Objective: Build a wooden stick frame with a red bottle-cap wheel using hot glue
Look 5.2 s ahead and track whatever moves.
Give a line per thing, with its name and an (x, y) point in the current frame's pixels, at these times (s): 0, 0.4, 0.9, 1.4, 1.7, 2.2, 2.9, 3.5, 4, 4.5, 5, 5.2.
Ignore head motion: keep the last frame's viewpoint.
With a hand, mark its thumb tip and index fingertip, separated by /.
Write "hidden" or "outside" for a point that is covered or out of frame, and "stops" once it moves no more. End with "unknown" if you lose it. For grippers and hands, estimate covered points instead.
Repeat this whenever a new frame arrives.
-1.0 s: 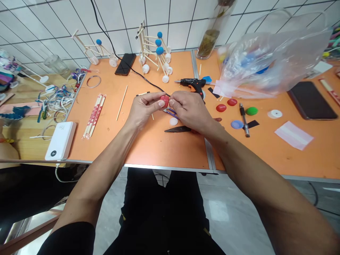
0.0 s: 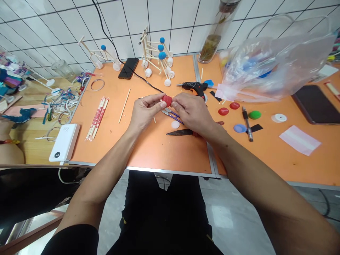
left hand: (169, 101)/(165, 96) (171, 104)/(167, 97) (170, 102)/(166, 94) (167, 99)/(164, 92) (171, 102)/(166, 94) (170, 107)/(167, 95) (168, 98)/(163, 99) (169, 98)/(161, 102) (169, 99)/(161, 103) (167, 96)/(160, 102) (170, 99)/(163, 105) (169, 99)/(163, 105)
right hand: (170, 102)/(174, 110) (172, 104)/(179, 112) (171, 102)/(177, 111) (171, 100)/(173, 103) (172, 100)/(175, 106) (170, 101)/(176, 106) (171, 99)/(176, 103) (168, 100)/(175, 105) (168, 101)/(175, 106) (166, 103)/(170, 94) (163, 106)/(166, 102) (162, 106)/(165, 100)

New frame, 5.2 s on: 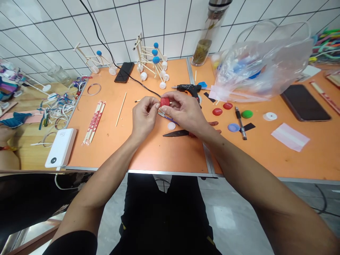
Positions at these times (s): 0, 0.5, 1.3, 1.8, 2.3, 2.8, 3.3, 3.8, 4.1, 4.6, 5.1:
red bottle-cap wheel with stick axle: (165, 102) (165, 102) (162, 101) (163, 104) (161, 104) (162, 107) (161, 108) (164, 108) (162, 106) (161, 105) (163, 102)
left hand: (164, 101)/(158, 107) (163, 103)/(159, 108) (160, 100)/(156, 105) (170, 112)/(165, 101) (170, 111)/(163, 102) (170, 111)/(164, 107) (168, 114)/(161, 108) (168, 111)/(163, 107) (166, 107)/(162, 105) (163, 99)/(161, 103) (158, 104)/(159, 105)
right hand: (157, 108)/(161, 103) (157, 106)/(160, 103) (164, 100)/(167, 103) (167, 103)/(167, 106) (163, 104)/(166, 106) (160, 112)/(158, 107) (158, 115)/(158, 110) (158, 113)/(159, 110) (158, 113)/(156, 102) (164, 105)/(167, 106) (165, 103)/(169, 104)

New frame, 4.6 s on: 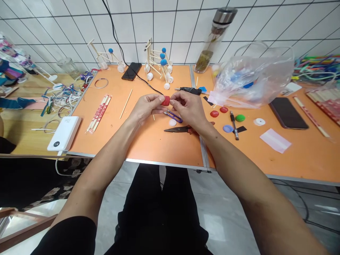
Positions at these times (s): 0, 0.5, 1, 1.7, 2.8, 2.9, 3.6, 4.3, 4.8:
left hand: (169, 94)/(165, 99) (163, 100)/(164, 100) (162, 100)/(162, 102) (165, 102)/(162, 103) (174, 105)/(167, 98) (173, 105)/(167, 97) (168, 107)/(166, 100) (173, 102)/(167, 102) (171, 101)/(168, 101)
right hand: (169, 101)/(171, 102) (170, 100)/(173, 100) (169, 100)/(172, 102) (164, 108)/(164, 97) (163, 105)/(167, 100) (162, 105)/(166, 100) (164, 107)/(165, 103) stops

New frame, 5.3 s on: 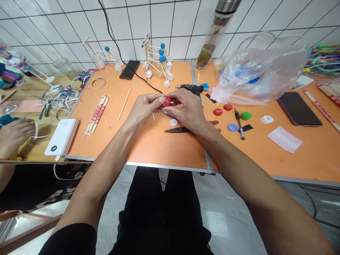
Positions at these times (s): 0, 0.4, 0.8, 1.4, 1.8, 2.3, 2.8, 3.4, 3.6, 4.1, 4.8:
red bottle-cap wheel with stick axle: (166, 101) (168, 103) (162, 97) (165, 99) (167, 96) (167, 96) (167, 97) (166, 96) (165, 94) (169, 94) (165, 97)
left hand: (170, 96)/(168, 104) (172, 99)/(168, 104) (168, 96)/(163, 93) (175, 105)/(168, 96) (172, 102)/(166, 90) (169, 95)/(162, 98) (170, 95)/(162, 100) (164, 94)/(162, 99) (163, 94)/(161, 97) (164, 93)/(162, 94) (171, 108)/(166, 91)
right hand: (163, 107)/(163, 100) (163, 108)/(164, 104) (163, 104)/(167, 95) (170, 100)/(170, 103) (173, 98)/(172, 100) (173, 98)/(171, 100) (175, 100)/(172, 103) (167, 105)/(168, 85) (170, 98)/(171, 93) (173, 95)/(173, 99) (173, 99)/(170, 101)

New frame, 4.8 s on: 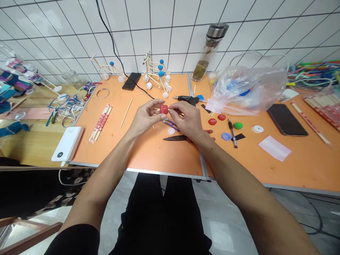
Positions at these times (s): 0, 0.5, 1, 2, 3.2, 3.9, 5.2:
forked wooden stick frame: (154, 127) (154, 127) (154, 127) (154, 127) (154, 127) (154, 127) (146, 116)
left hand: (169, 119)/(164, 103) (171, 120)/(165, 107) (171, 120)/(166, 110) (168, 109)/(163, 115) (161, 103)/(160, 109) (165, 105)/(162, 111) (141, 114)/(141, 115)
right hand: (171, 110)/(167, 112) (169, 112)/(166, 111) (162, 117)/(159, 110) (162, 117)/(162, 110) (165, 114)/(165, 106) (169, 112)/(167, 114) (171, 114)/(169, 116)

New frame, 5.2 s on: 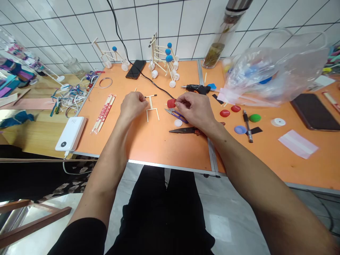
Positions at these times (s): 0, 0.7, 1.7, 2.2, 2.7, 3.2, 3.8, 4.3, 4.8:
red bottle-cap wheel with stick axle: (171, 103) (170, 104) (171, 103) (172, 107) (171, 106) (170, 100) (169, 96) (172, 98) (174, 99)
forked wooden stick frame: (151, 106) (150, 98) (153, 93) (160, 100) (163, 100) (161, 96) (163, 90) (162, 86) (157, 85)
left hand: (145, 105)/(145, 105) (147, 104)/(148, 103) (155, 99)/(157, 95) (179, 104)/(170, 110) (177, 103)/(169, 109) (176, 95)/(170, 104) (175, 91)/(169, 98) (177, 103)/(176, 100) (164, 99)/(167, 92)
right hand: (178, 104)/(177, 106) (175, 105)/(175, 107) (171, 104)/(177, 105) (176, 107)/(178, 108) (175, 103)/(176, 103) (170, 105)/(169, 98) (170, 98)/(177, 87) (170, 100)/(173, 95) (170, 98)/(173, 96)

